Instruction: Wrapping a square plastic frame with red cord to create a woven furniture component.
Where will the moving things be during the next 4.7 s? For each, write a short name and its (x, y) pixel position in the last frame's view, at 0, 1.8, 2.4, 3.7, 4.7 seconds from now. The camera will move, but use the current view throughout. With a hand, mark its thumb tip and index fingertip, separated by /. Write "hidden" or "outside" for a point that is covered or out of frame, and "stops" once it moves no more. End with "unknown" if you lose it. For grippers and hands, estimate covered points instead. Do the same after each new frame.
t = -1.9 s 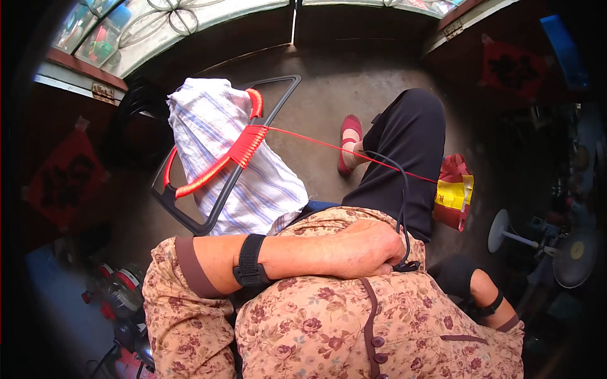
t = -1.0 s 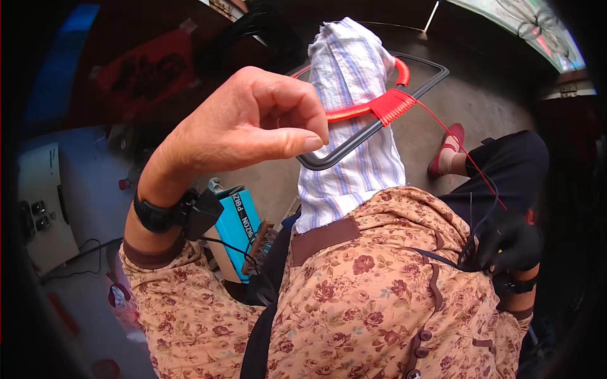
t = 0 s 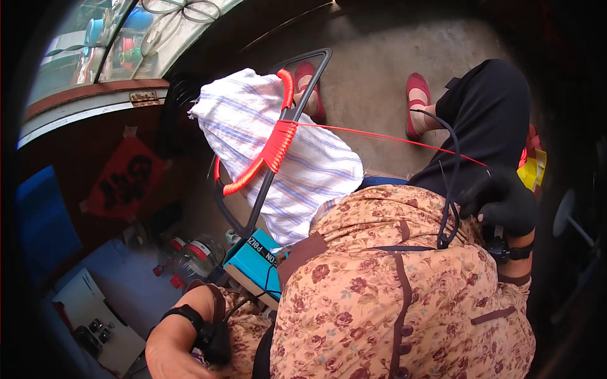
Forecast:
bundle of red cord: hidden (550, 111) (486, 49) (490, 58) (487, 80)
left hand: outside (305, 282)/(299, 285) (244, 273)/(247, 265) (145, 316)/(144, 317) (313, 299)/(310, 289)
right hand: (483, 224)/(467, 197) (557, 123)/(546, 106) (482, 31)/(468, 31) (485, 40)/(469, 37) (494, 70)/(476, 55)

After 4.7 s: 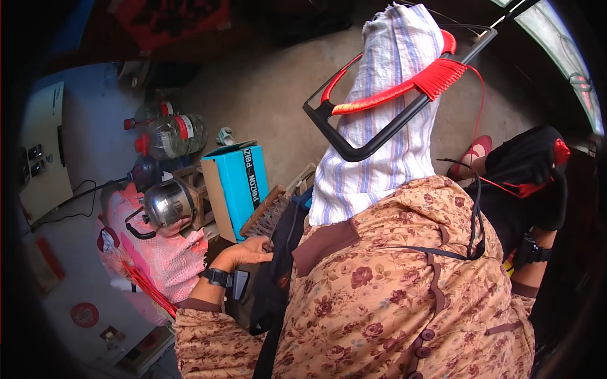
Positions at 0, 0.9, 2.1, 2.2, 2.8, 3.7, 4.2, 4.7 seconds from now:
black square plastic frame with red-wrapped ring: (394, 81) (394, 81) (426, 81) (424, 84) (407, 81) (405, 76) (426, 69) (395, 67)
bundle of red cord: (545, 172) (477, 135) (471, 168) (470, 171) (460, 169) (455, 166) (479, 181) (516, 289)
left hand: (275, 257)/(275, 245) (293, 254)/(304, 228) (237, 230)/(243, 227) (238, 229)/(244, 225) (241, 232)/(245, 231) (278, 84)/(276, 81) (475, 165)/(478, 151) (459, 168)/(468, 148)
right hand: (556, 171)/(550, 148) (462, 111)/(442, 100) (471, 140)/(451, 144) (472, 142)/(453, 145) (458, 140)/(444, 146) (453, 135)/(441, 142) (463, 187)/(459, 176) (540, 296)/(540, 287)

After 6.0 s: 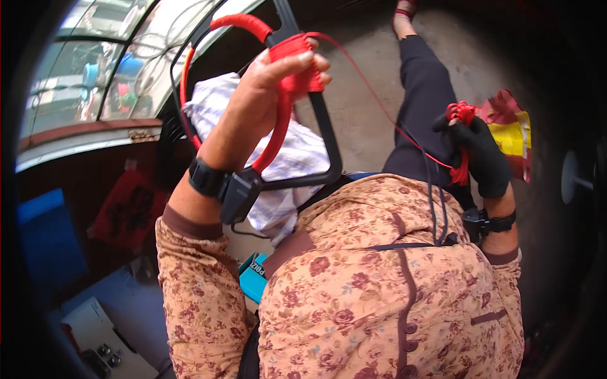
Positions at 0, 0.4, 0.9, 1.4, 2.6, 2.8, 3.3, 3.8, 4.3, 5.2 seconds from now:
black square plastic frame with red-wrapped ring: (245, 95) (280, 91) (270, 102) (276, 108) (272, 112) (272, 113) (272, 123) (273, 122) (275, 120) (267, 131)
bundle of red cord: (461, 137) (501, 140) (539, 139) (443, 82) (332, 91) (369, 84) (513, 97) (416, 111) (438, 102) (437, 104)
left hand: (304, 55)/(314, 44) (337, 75)/(357, 88) (336, 88)/(349, 100) (331, 88)/(348, 87) (330, 103)/(329, 91) (325, 96)/(320, 86) (350, 109)/(349, 99) (334, 103)/(336, 94) (358, 108)/(363, 105) (340, 104)/(350, 107)
right hand: (447, 120)/(435, 122) (508, 118)/(496, 110) (541, 134)/(540, 129) (441, 82)/(439, 58) (361, 91)/(337, 59) (375, 91)/(368, 65) (523, 86)/(521, 90) (396, 99)/(394, 117) (433, 67)/(433, 88) (430, 71)/(412, 76)

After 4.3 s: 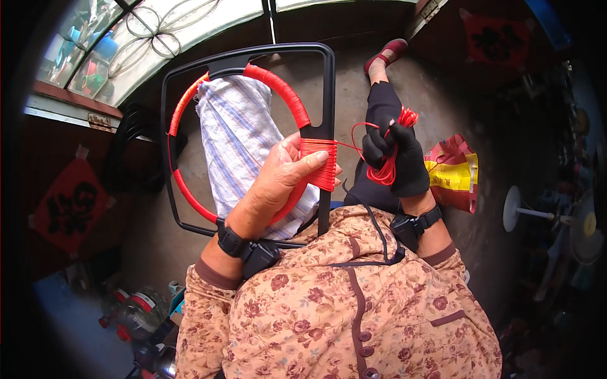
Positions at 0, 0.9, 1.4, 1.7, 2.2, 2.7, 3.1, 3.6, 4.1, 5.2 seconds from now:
black square plastic frame with red-wrapped ring: (247, 144) (235, 152) (237, 149) (235, 150) (234, 153) (235, 152) (238, 148) (245, 146) (246, 148) (234, 144)
bundle of red cord: (393, 150) (391, 149) (309, 123) (275, 116) (383, 115) (387, 148) (378, 151) (388, 156) (486, 165) (343, 134)
left hand: (323, 147)/(327, 144) (306, 139)/(314, 142) (285, 127)/(289, 113) (291, 135)/(297, 124) (293, 138)/(303, 142) (303, 144)/(307, 136) (311, 145)/(311, 134) (303, 132)/(306, 132) (305, 143)/(310, 147) (293, 137)/(286, 127)
right hand: (395, 121)/(391, 138) (391, 120)/(373, 121) (341, 120)/(323, 107) (338, 127)/(330, 115) (426, 126)/(409, 114) (388, 125)/(368, 125) (354, 138)/(354, 150) (367, 164)/(365, 167) (503, 156)/(499, 153) (359, 135)/(358, 124)

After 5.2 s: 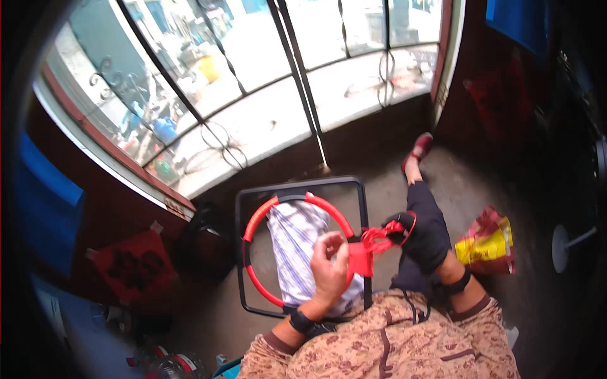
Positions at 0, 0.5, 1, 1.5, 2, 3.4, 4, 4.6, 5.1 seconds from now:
black square plastic frame with red-wrapped ring: (302, 248) (304, 249) (303, 248) (304, 247) (303, 232) (298, 249) stops
bundle of red cord: (381, 237) (465, 236) (404, 244) (406, 239) (315, 215) (374, 232) (455, 211) (392, 229) (474, 223)
left hand: (345, 243)/(339, 235) (346, 239)/(348, 236) (343, 236)/(350, 236) (350, 241)/(353, 241) (318, 238)/(326, 227) (334, 242)/(343, 232) (342, 242)/(340, 230) (345, 242)/(343, 238) (339, 238)/(345, 241)
right hand: (393, 236)/(391, 228) (465, 214)/(461, 208) (401, 221)/(391, 229) (403, 217)/(398, 225) (336, 242)/(337, 238) (389, 226)/(385, 222) (463, 201)/(452, 193) (379, 229)/(374, 221) (479, 207)/(473, 208)

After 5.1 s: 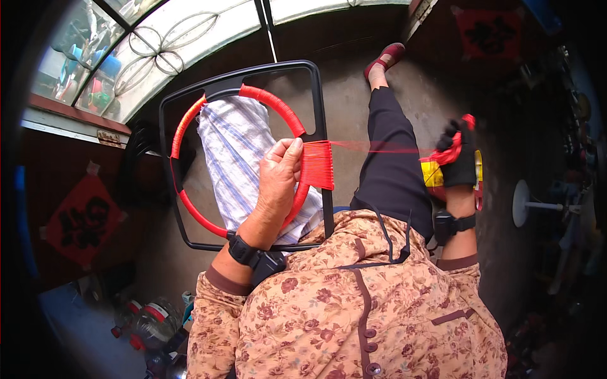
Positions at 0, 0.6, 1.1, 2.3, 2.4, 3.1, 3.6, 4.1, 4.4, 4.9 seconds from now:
bundle of red cord: (453, 144) (344, 187) (308, 148) (418, 147) (418, 147) (345, 141) (440, 144) (315, 125) (278, 128) (415, 107)
left hand: (295, 140)/(302, 144) (305, 150)/(310, 146) (299, 156)/(293, 143) (301, 139)/(324, 145) (300, 139)/(324, 144) (299, 143)/(304, 148) (299, 140)/(306, 144) (272, 135)/(292, 129) (294, 142)/(297, 135) (296, 139)/(299, 131)
right hand: (461, 128)/(454, 128) (329, 175)/(320, 146) (314, 154)/(305, 132) (425, 124)/(414, 124) (424, 125)/(414, 125) (330, 141)/(325, 138) (437, 135)/(438, 135) (354, 109)/(350, 92) (336, 126)/(331, 117) (446, 108)/(434, 92)

